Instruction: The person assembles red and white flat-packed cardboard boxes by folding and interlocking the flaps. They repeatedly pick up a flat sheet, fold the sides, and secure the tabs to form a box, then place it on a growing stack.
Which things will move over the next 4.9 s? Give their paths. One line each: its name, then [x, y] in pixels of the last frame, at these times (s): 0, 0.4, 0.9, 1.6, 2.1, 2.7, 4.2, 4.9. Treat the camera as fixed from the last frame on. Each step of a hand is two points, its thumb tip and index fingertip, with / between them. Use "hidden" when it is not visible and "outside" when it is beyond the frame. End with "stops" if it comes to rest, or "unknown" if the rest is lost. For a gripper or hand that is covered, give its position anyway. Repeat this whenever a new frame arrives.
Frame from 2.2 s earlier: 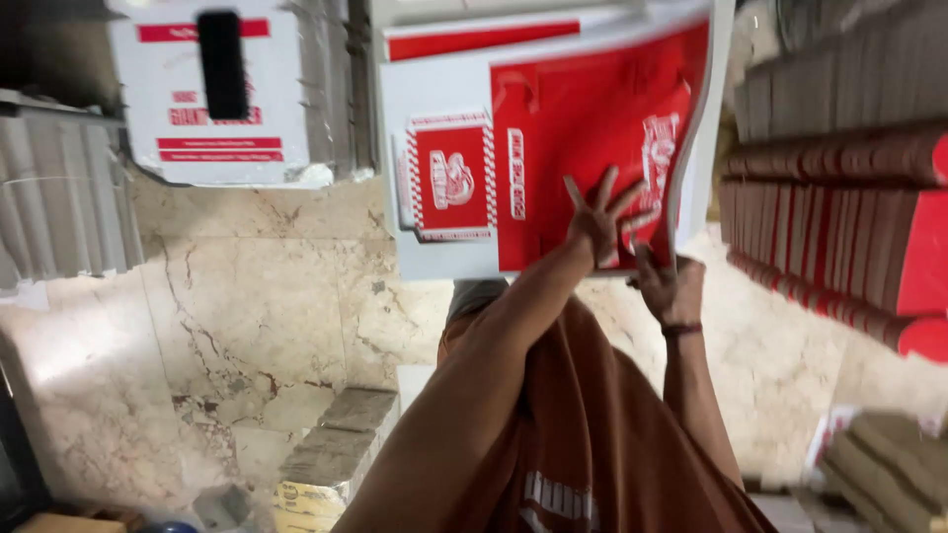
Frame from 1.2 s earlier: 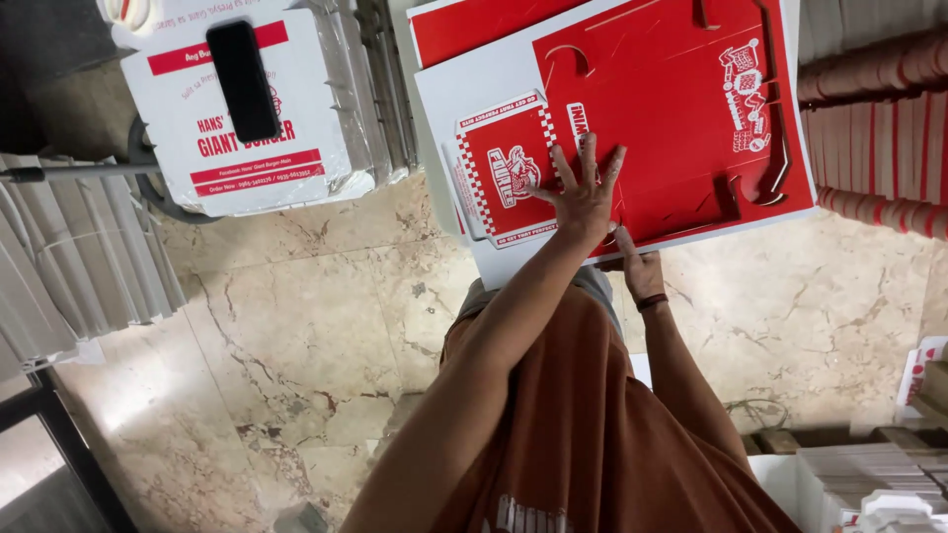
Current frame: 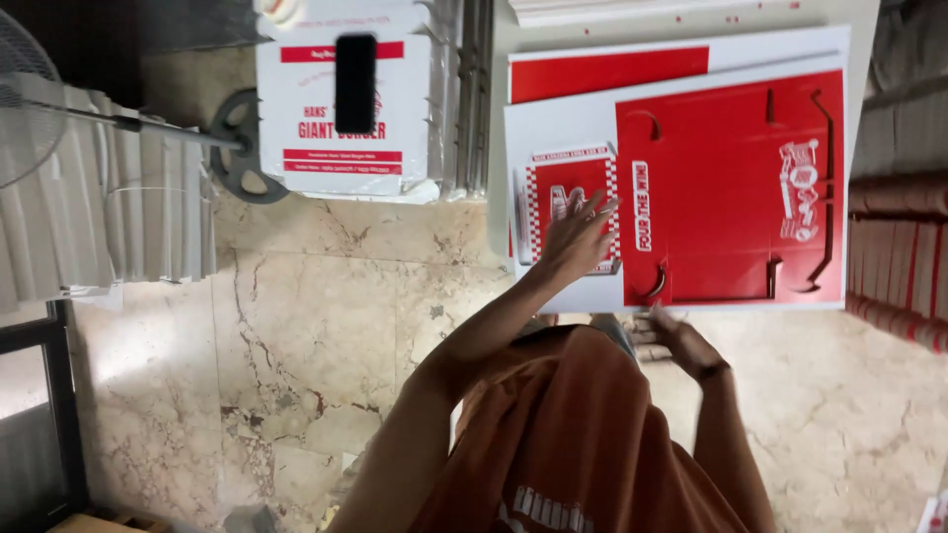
red and white die-cut box blanks: [678, 204] [663, 199] [658, 200] [670, 195] [671, 198] stops
red and white cardboard offcut frames: [678, 200] [666, 198] [665, 200] [675, 197] [687, 149] outside outside outside
left hand: [611, 230]/[611, 208] [526, 257]/[493, 245] [518, 251]/[506, 245] [494, 213]/[491, 206] [434, 133]/[428, 105] outside outside [540, 200]/[504, 171]
right hand: [649, 302]/[638, 313] [837, 214]/[846, 217] [810, 176]/[823, 177] [828, 176]/[832, 175] [931, 92]/outside outside outside [777, 183]/[817, 162]

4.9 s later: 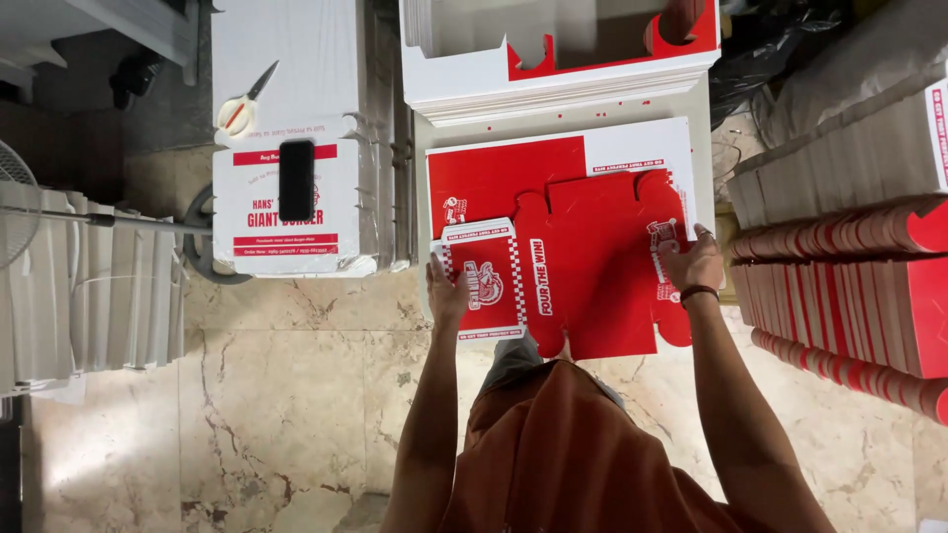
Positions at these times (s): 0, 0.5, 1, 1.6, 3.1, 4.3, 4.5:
red and white die-cut box blanks: [575, 269] [574, 269] [551, 259] [914, 291] outside stops
left hand: [464, 275]/[431, 252] [408, 278]/[407, 268] [417, 244]/[422, 231] [800, 57]/[804, 36] [761, 149]/[794, 80] [319, 188]/[281, 166] [318, 188]/[283, 168]
right hand: [662, 248]/[693, 229] [676, 304]/[674, 293] [681, 285]/[667, 270] outside outside [693, 270]/[720, 279] [694, 265]/[720, 275]

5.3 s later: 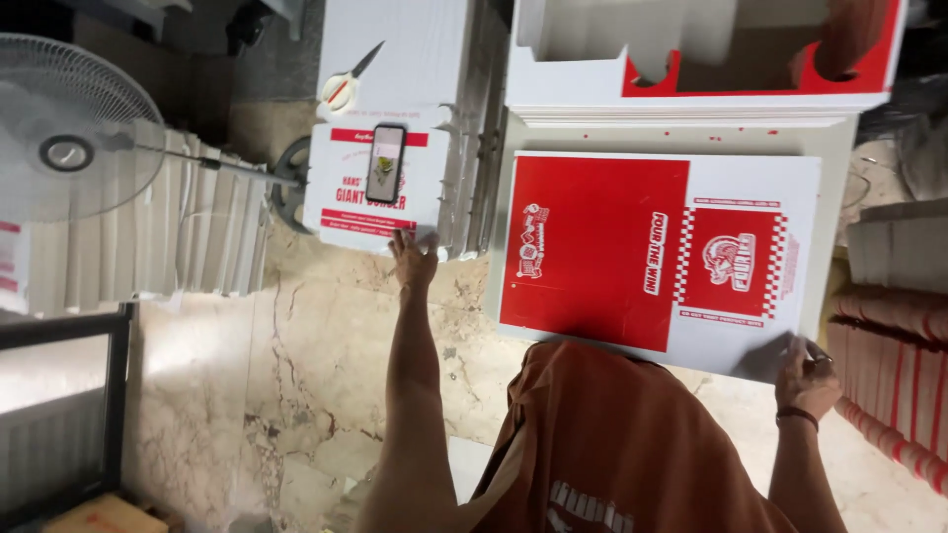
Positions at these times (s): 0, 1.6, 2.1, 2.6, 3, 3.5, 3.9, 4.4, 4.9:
red and white die-cut box blanks: [652, 255] [652, 255] [653, 257] [676, 260] [670, 259] [640, 293] [662, 297] [669, 239] [645, 273]
red and white cardboard offcut frames: [652, 255] [652, 255] [653, 257] [676, 260] [670, 259] [640, 293] [662, 297] [669, 239] [645, 273]
left hand: [434, 234]/[399, 228] [525, 289]/[509, 266] [530, 291]/[519, 270] [527, 289]/[523, 277] [510, 296]/[502, 272] [505, 344]/[508, 340] [470, 333]/[469, 306] [432, 179]/[442, 166] [498, 334]/[486, 303]

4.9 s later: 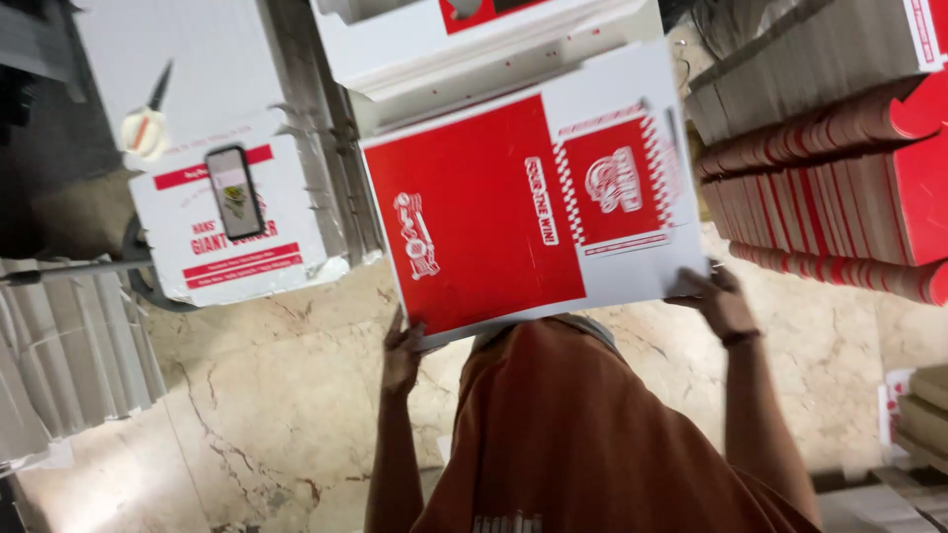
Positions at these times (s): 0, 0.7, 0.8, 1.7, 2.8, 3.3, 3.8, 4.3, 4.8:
red and white cardboard offcut frames: [533, 204] [539, 216] [538, 208] [538, 217] [541, 207] [532, 194] [537, 209] [551, 212] [550, 217]
left hand: [421, 321]/[398, 296] [607, 242]/[614, 175] [603, 240]/[613, 174] [601, 208]/[609, 184] [569, 253]/[606, 219] [544, 275]/[562, 223] [520, 273]/[535, 238] [469, 304]/[508, 262] [447, 280]/[484, 226]
right hand: [683, 271]/[700, 244] [637, 269]/[641, 261] [634, 271]/[639, 259] [620, 143]/[648, 143] [584, 266]/[593, 267] [565, 252]/[575, 272] [590, 268]/[586, 274] [489, 327]/[497, 347] [487, 351]/[496, 340]

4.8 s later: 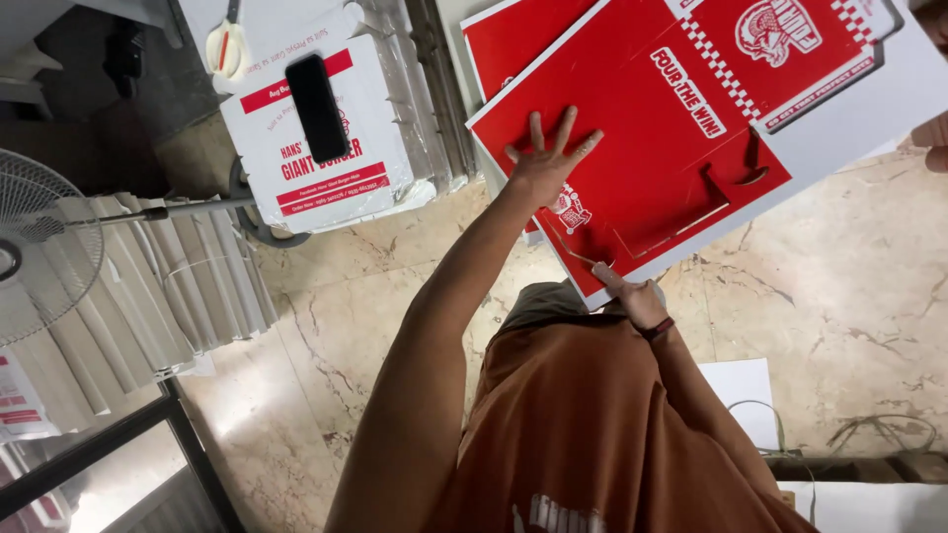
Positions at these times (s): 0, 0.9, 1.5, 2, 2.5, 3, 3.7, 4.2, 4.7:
red and white die-cut box blanks: [689, 104] [681, 148] [630, 125] [646, 108] [659, 99] [661, 112] [669, 94] [673, 110] [671, 103]
red and white cardboard offcut frames: [693, 110] [686, 148] [630, 125] [646, 109] [657, 100] [660, 112] [669, 95] [673, 111] [671, 104]
left hand: [547, 202]/[596, 133] [555, 239]/[538, 223] [759, 313]/[771, 311] [809, 193]/[818, 112] [809, 160]/[826, 76] [780, 159]/[838, 106] [756, 148]/[795, 113] [650, 204]/[681, 127] [654, 172]/[663, 133]
right hand: [598, 282]/[607, 270] [752, 245]/[757, 253] outside [852, 172]/[818, 177] [849, 146]/[832, 200] [828, 144]/[827, 190] [857, 154]/[834, 174] [662, 203]/[663, 222] [672, 196]/[660, 238]

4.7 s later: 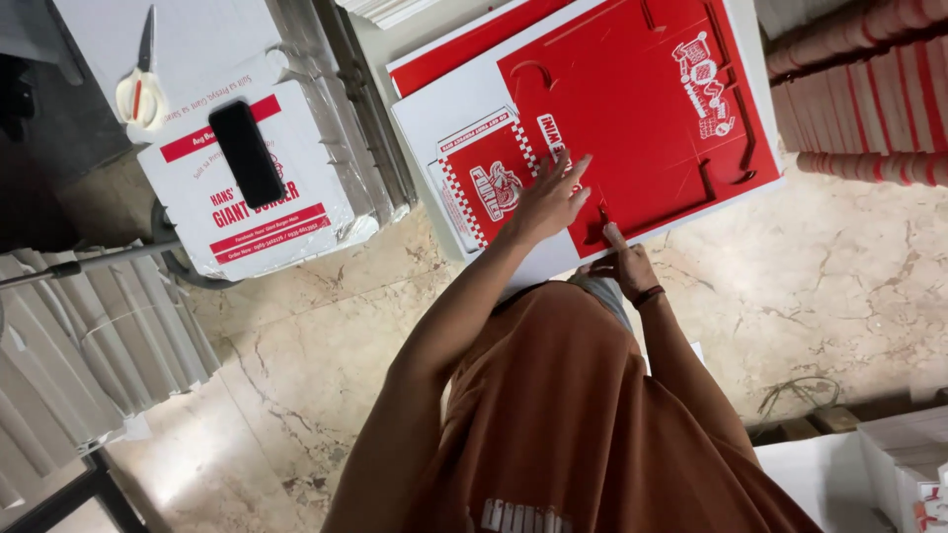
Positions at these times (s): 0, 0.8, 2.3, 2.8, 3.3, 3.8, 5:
red and white die-cut box blanks: [592, 136] [575, 152] [590, 134] stops
red and white cardboard offcut frames: [592, 136] [574, 153] [588, 129] [599, 110] outside outside outside
left hand: [586, 197]/[589, 162] [471, 232]/[449, 236] [440, 233]/[439, 229] [333, 206]/[318, 181] [239, 10]/outside outside [428, 46]/[357, 12]
right hand: [603, 219]/[597, 256] [712, 80]/[733, 73] [730, 54]/[751, 49] outside outside outside outside

